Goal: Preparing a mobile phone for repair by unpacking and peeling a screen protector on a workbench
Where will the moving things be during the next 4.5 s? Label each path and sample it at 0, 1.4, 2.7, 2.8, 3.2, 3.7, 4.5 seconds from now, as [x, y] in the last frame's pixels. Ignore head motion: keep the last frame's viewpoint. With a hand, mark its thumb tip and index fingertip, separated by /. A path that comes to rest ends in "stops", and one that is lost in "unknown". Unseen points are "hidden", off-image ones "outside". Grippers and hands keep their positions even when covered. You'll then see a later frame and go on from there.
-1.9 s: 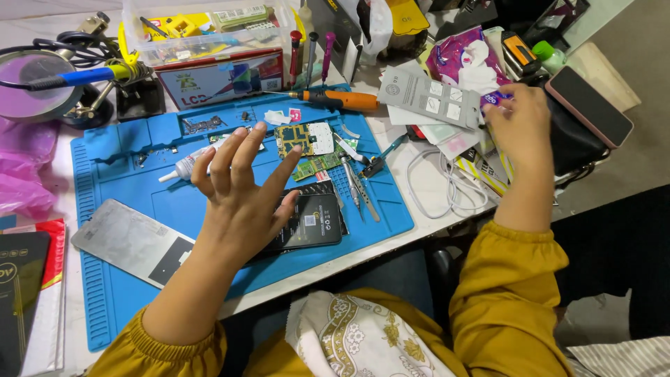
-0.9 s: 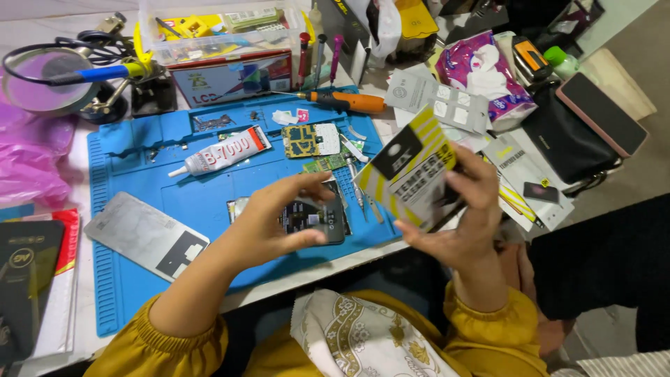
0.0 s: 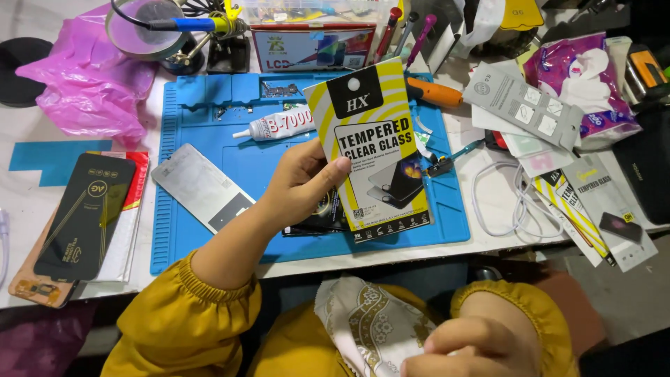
yellow HX tempered glass package: [368, 155] [352, 165] [348, 169] [349, 170] [320, 132] [221, 64] [238, 73]
clear glass screen protector: hidden hidden hidden hidden [441, 134] [401, 188] [330, 199]
left hand: [343, 164]/[360, 149] [371, 184]/[341, 124] [372, 204]/[356, 143] [370, 204]/[358, 140] [341, 147]/[313, 92] [266, 89]/[176, 37] [286, 92]/[198, 39]
right hand: outside/[433, 373] [389, 202]/[398, 195] [394, 191]/[394, 188] [395, 188]/[391, 187] [440, 174]/[454, 157] [397, 136]/[388, 141] [322, 219]/[309, 182]

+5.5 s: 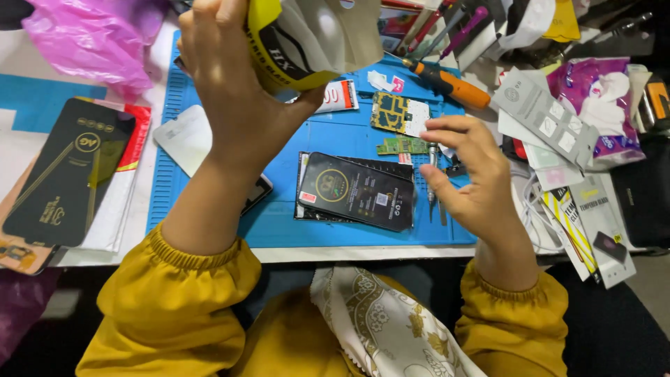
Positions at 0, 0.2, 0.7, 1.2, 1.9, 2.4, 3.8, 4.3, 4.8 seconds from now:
yellow HX tempered glass package: [293, 44] [299, 46] [306, 51] [330, 66] [358, 110] [362, 117] [388, 145] [577, 127] [580, 131]
clear glass screen protector: [356, 193] [356, 193] [358, 194] [366, 193] [496, 138] [486, 146] hidden hidden hidden
left hand: [325, 68]/outside [333, 73]/outside [331, 76]/outside [339, 93]/[309, 23] [357, 128]/[355, 59] [365, 141]/[364, 63] [380, 176]/[392, 107] [383, 143]/[396, 96] [386, 144]/[395, 108]
right hand: [423, 164]/[424, 137] [414, 216]/[425, 175] [395, 230]/[414, 182] [386, 201]/[396, 158] [456, 152]/[465, 177] [396, 151]/[423, 161] [386, 147]/[390, 121] [513, 150]/[521, 131] [575, 242]/[610, 207]

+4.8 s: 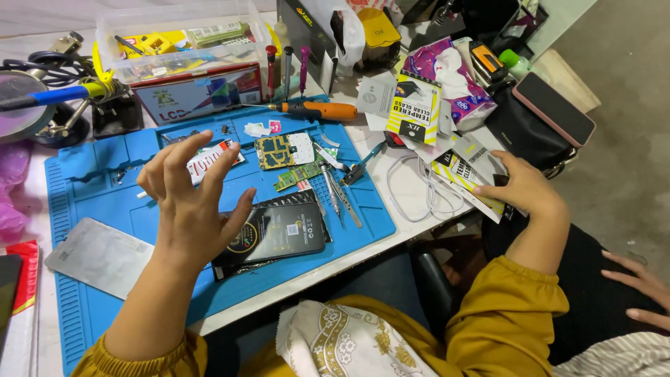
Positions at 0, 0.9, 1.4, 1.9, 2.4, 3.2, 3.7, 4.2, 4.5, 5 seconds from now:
grey tempered glass package: [488, 165] [285, 146] [207, 174] [246, 190] [239, 202] [226, 184] [230, 190] [227, 196] [234, 198] [229, 187]
black screen protector: hidden hidden hidden hidden hidden [296, 172] [269, 188] [248, 193] hidden hidden
left hand: [251, 183]/[237, 153] [283, 236]/[222, 141] [240, 196]/[167, 142] [257, 205]/[233, 160] [266, 212]/[239, 170] [246, 205]/[221, 145] [254, 205]/[215, 144] [255, 208]/[209, 149] [253, 208]/[229, 161] [255, 207]/[226, 150]
right hand: [476, 193]/[491, 153] [313, 174]/[331, 168] [248, 216]/[253, 185] [305, 175]/[300, 183] [278, 203]/[283, 201] [337, 160]/[331, 170] [308, 197]/[283, 181] [283, 211]/[282, 163] [271, 200]/[270, 188] [262, 201]/[276, 188]

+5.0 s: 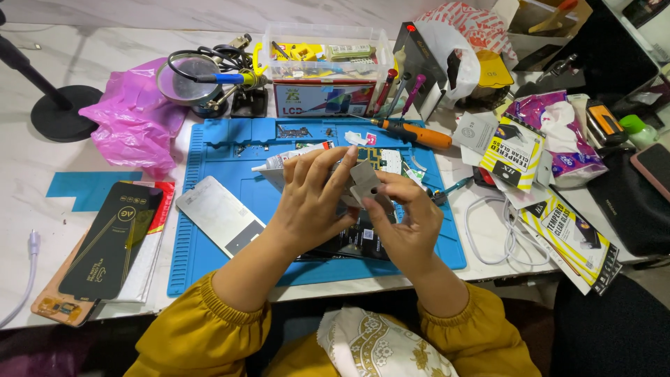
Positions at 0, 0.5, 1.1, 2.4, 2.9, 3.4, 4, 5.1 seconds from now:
grey tempered glass package: [351, 180] [346, 188] [524, 119] [505, 144] stops
yellow HX tempered glass package: [571, 235] [571, 235] [571, 235] [597, 225] [378, 201] [346, 190] [363, 209] [367, 206]
left hand: [351, 205]/[354, 149] [359, 205]/[355, 154] [356, 192]/[358, 170] [356, 192]/[359, 165] [365, 283]/[377, 173] [367, 215]/[341, 149] [369, 222]/[359, 182] [371, 223]/[371, 189]
right hand: [368, 200]/[384, 192] [367, 193]/[385, 192] [522, 156]/[513, 152] [584, 260]/[638, 223] [373, 259]/[402, 201] [366, 243]/[394, 195] [411, 236]/[401, 246] [382, 223]/[402, 205]

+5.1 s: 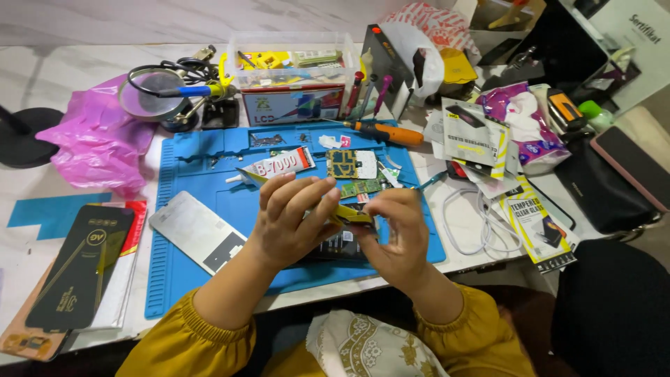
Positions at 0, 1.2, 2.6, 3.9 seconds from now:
yellow HX tempered glass package: [335, 209] [413, 131] stops
yellow HX tempered glass package: [536, 222] [531, 223] [302, 211] [328, 208]
left hand: [345, 226]/[340, 193] [335, 200]/[335, 171] [266, 218]/[335, 166] [347, 212]/[318, 169]
right hand: [353, 224]/[372, 206] [523, 248]/[545, 212] [351, 253]/[365, 210] [355, 271]/[351, 235]

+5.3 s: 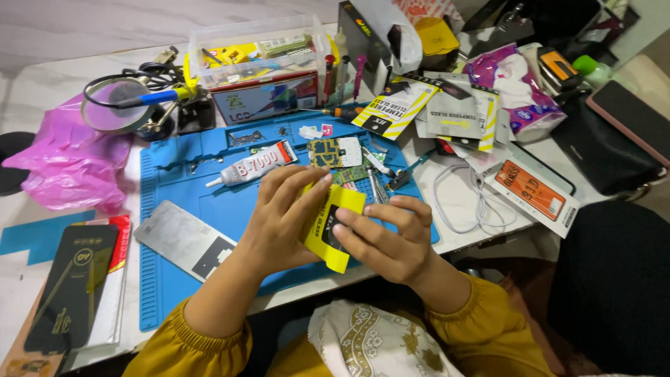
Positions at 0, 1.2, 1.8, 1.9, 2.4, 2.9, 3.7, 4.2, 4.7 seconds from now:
yellow HX tempered glass package: [330, 222] [479, 110] stops
white and orange glass package: [532, 191] [536, 185] [387, 205] [339, 226] [309, 226] [309, 222] [318, 227] [585, 178] [550, 184]
left hand: [349, 241]/[331, 178] [327, 212]/[319, 175] [342, 276]/[331, 176] [336, 291]/[328, 174] [339, 224]/[303, 180] [332, 231]/[298, 186] [343, 243]/[342, 229] [332, 223]/[329, 207] [330, 211]/[334, 190]
right hand: [350, 232]/[338, 234] [522, 213]/[552, 159] [385, 240]/[406, 177] [342, 265]/[350, 197] [327, 243]/[342, 213] [342, 239]/[329, 235] [339, 233]/[332, 228] [575, 183]/[561, 194] [523, 202]/[526, 172]

